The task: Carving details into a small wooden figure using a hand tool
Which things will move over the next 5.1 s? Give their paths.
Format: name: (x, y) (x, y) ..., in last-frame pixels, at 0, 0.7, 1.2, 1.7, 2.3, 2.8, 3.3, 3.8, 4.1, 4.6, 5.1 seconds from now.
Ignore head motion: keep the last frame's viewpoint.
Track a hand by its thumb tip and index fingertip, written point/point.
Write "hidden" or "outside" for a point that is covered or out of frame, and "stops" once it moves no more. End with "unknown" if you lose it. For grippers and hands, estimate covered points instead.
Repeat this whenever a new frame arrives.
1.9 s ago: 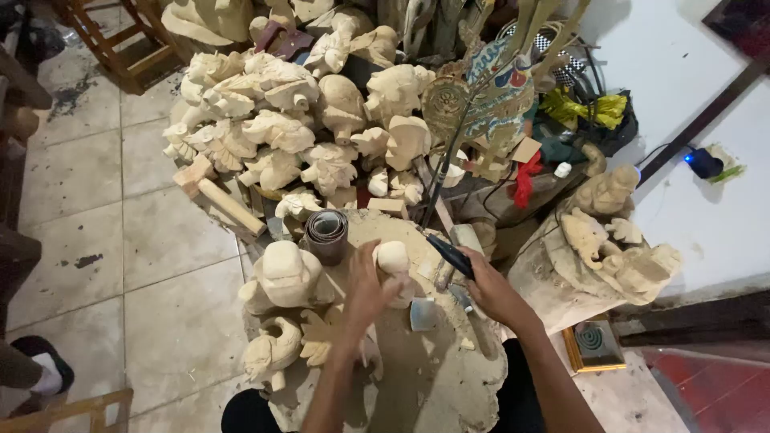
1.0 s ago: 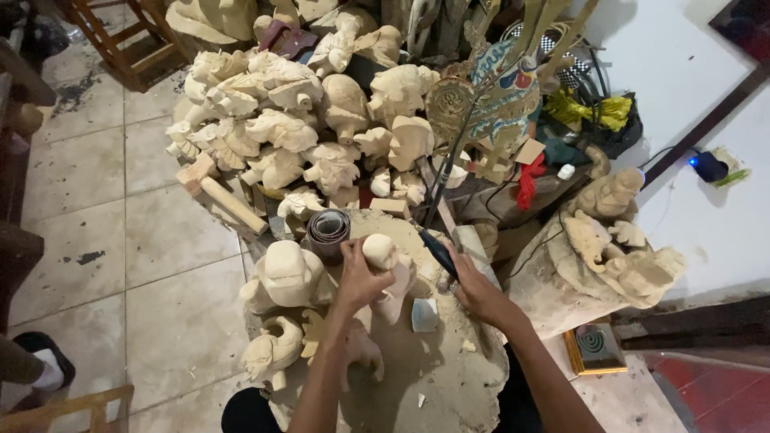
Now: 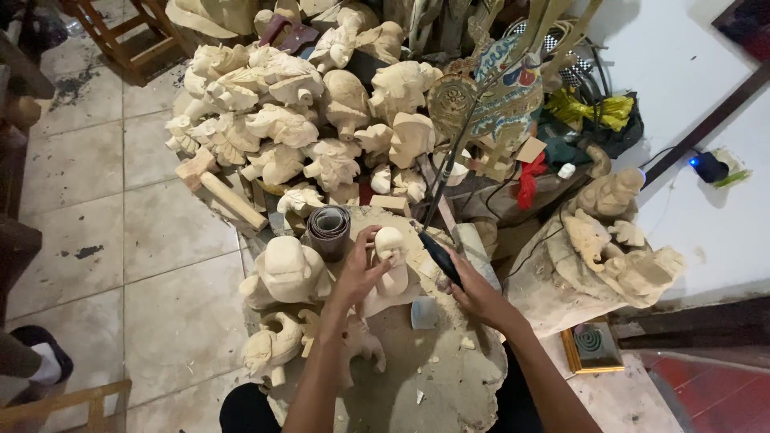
black handheld rotary carving tool: (440, 257) (440, 268) (441, 272) (429, 274) (429, 277) (421, 271) (421, 274) (419, 278) stops
left hand: (389, 266)/(378, 231) (403, 282)/(394, 241) (410, 270)/(386, 235) (413, 261)/(379, 234) (414, 263)/(387, 239) (404, 255)/(380, 233) (404, 259)/(380, 234) stops
right hand: (456, 284)/(449, 242) (441, 279)/(440, 258) (441, 281)/(443, 253) (428, 283)/(424, 255) (432, 283)/(425, 256) (420, 277)/(418, 246) (420, 279)/(417, 251) stops

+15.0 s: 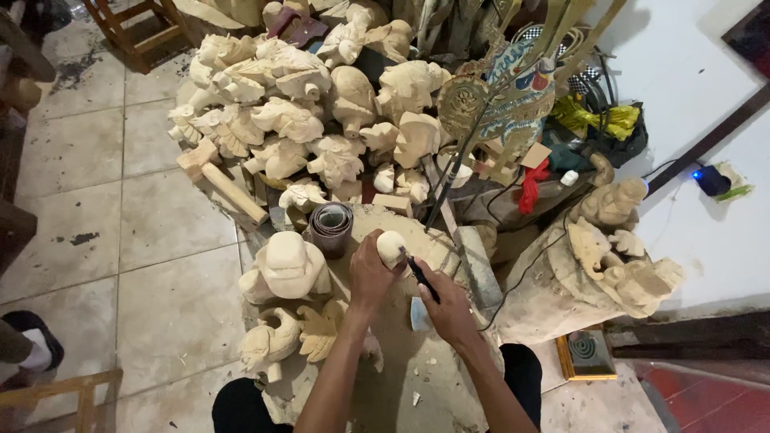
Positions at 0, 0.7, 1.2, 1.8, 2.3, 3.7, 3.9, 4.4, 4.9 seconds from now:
right hand: (421, 283)/(417, 254) (422, 281)/(415, 253) (418, 285)/(411, 258) (417, 289)/(408, 263) (416, 292)/(407, 266) (426, 277)/(423, 248) (424, 278)/(421, 251) (423, 282)/(418, 256) (420, 286)/(415, 261)

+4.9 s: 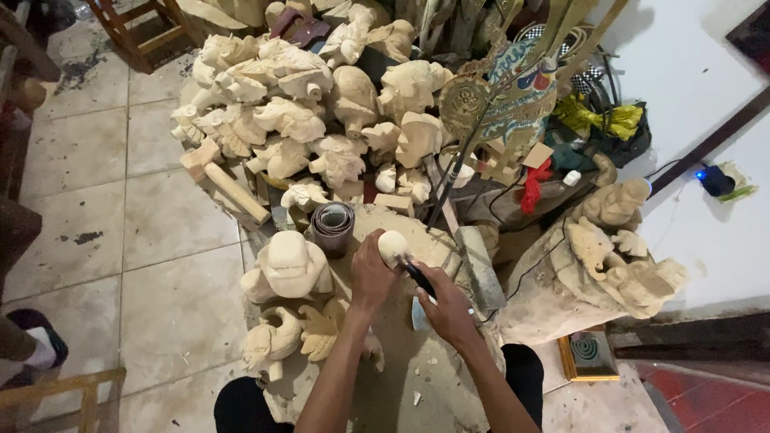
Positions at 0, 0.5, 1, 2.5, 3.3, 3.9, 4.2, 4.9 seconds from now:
black handheld rotary carving tool: (420, 278) (420, 277) (418, 279) (425, 272) (426, 266) stops
left hand: (404, 261)/(383, 232) (404, 262)/(381, 232) (405, 263)/(382, 233) (411, 263)/(384, 222) (399, 265)/(380, 224) (406, 261)/(387, 217) stops
right hand: (420, 286)/(415, 261) (421, 284)/(415, 258) (419, 287)/(412, 260) (421, 275)/(418, 254) (424, 271)/(421, 251) (425, 263)/(421, 243) (422, 263)/(416, 244) (422, 264)/(415, 245)

